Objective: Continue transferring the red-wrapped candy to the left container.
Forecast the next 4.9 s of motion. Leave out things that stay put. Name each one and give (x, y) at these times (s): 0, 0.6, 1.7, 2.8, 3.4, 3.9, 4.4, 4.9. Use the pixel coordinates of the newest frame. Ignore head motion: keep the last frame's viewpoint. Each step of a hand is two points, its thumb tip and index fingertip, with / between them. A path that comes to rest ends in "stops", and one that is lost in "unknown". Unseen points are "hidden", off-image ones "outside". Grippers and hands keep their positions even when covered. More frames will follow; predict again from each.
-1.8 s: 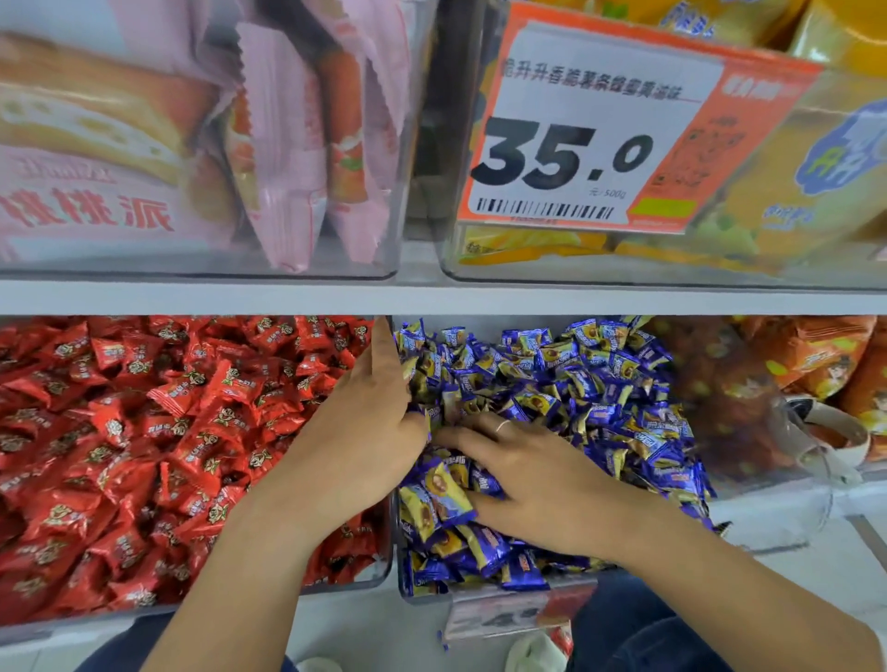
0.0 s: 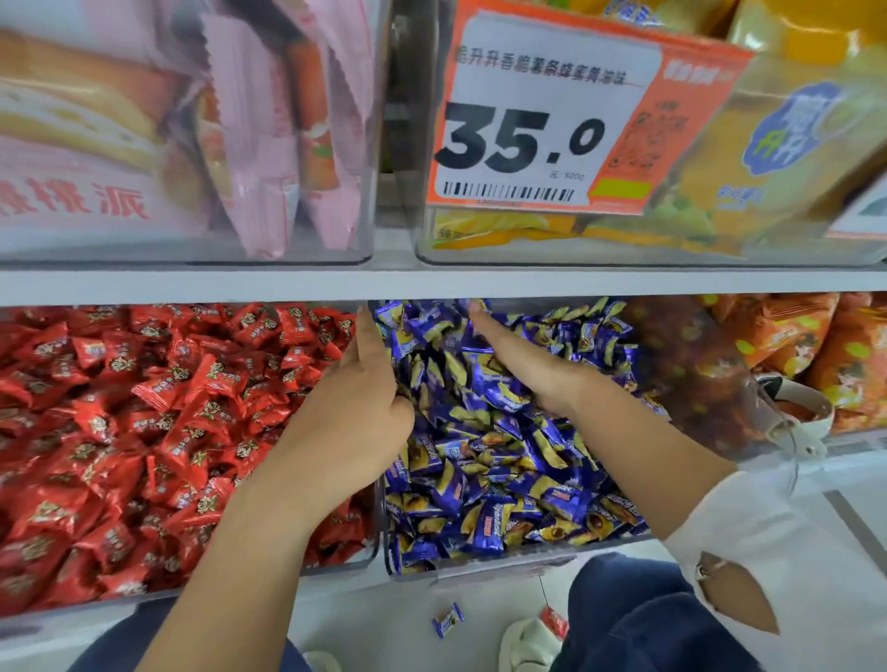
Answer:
clear bin of blue-wrapped candies: (534, 432) (534, 430) (544, 423) (579, 431) (585, 425) (588, 431) (576, 427) (580, 425)
left hand: (397, 386)/(372, 301) (394, 395)/(365, 293) (388, 389)/(393, 308) (538, 356)/(546, 326) (632, 390)/(637, 341) (615, 454)/(593, 430) (601, 483)/(614, 434) (524, 372)/(553, 357)
right hand: (477, 297)/(465, 306) (559, 345)/(558, 347) (502, 432)/(478, 389) (650, 473)/(675, 515) (648, 473)/(694, 519) (645, 470)/(693, 512) (649, 470)/(675, 509) (652, 477)/(673, 513)

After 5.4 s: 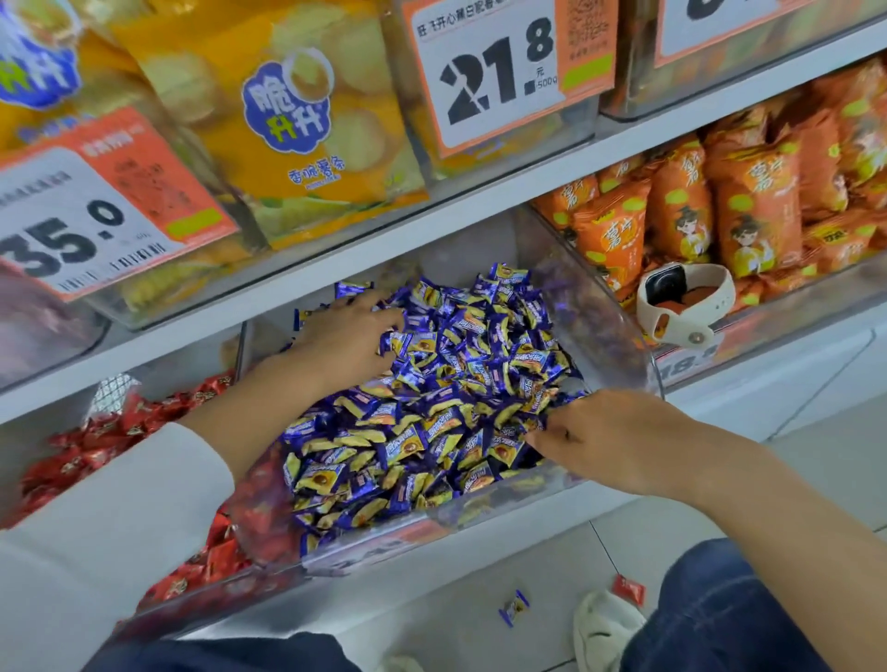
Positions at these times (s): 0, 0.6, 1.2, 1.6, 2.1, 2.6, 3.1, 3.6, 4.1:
clear bin of blue-wrapped candies: (443, 395) (430, 391) (431, 394) (436, 391) (432, 393) (410, 400) (418, 407) (405, 393) (398, 355)
left hand: (394, 350)/(401, 323) (465, 465)/(502, 424) (434, 350)/(469, 322) (392, 339)/(400, 329) (375, 347)/(334, 312) (453, 402)/(449, 372) (376, 483)/(379, 474) (364, 517)/(356, 488) (348, 457)/(334, 422)
right hand: (524, 421)/(556, 449) (523, 421)/(544, 439) (545, 408)/(518, 422) (521, 420)/(543, 439) (511, 425)/(557, 457) (539, 463)/(571, 470) (551, 495)/(553, 466) (546, 455)/(557, 437) (520, 384)/(529, 360)

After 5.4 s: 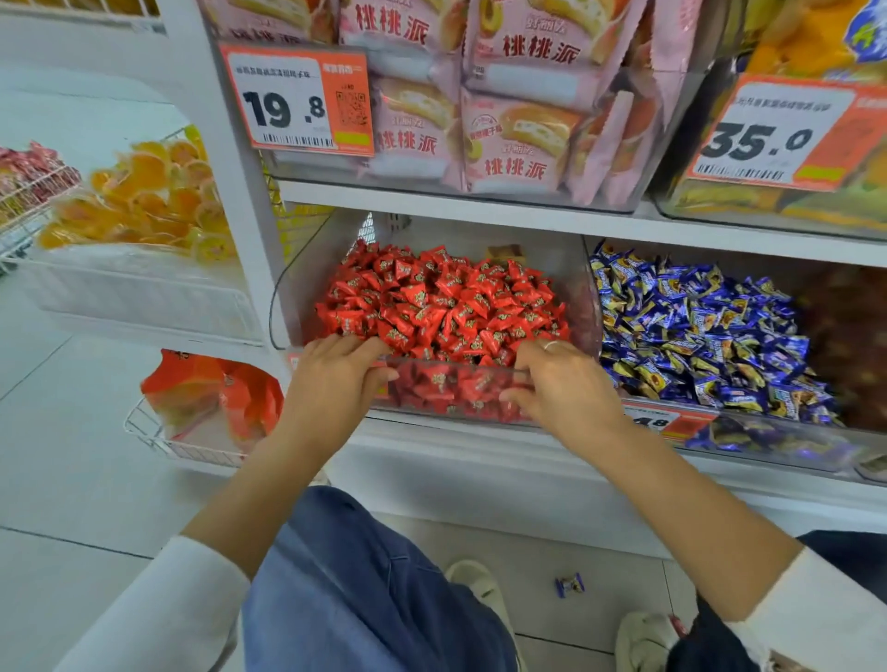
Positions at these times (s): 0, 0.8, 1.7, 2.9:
clear bin of red-wrapped candies: (441, 319) (417, 309) (389, 313) (389, 313)
blue-wrapped candy: (570, 585) (570, 585) (570, 585) (672, 516)
red-wrapped candy: (678, 625) (678, 625) (678, 625) (741, 532)
left hand: (389, 368)/(378, 365) (388, 368)/(374, 357) (573, 583)/(568, 583) (666, 535)/(676, 521)
right hand: (500, 389)/(519, 369) (605, 418)/(596, 410) (718, 643)/(715, 643) (725, 540)/(747, 534)

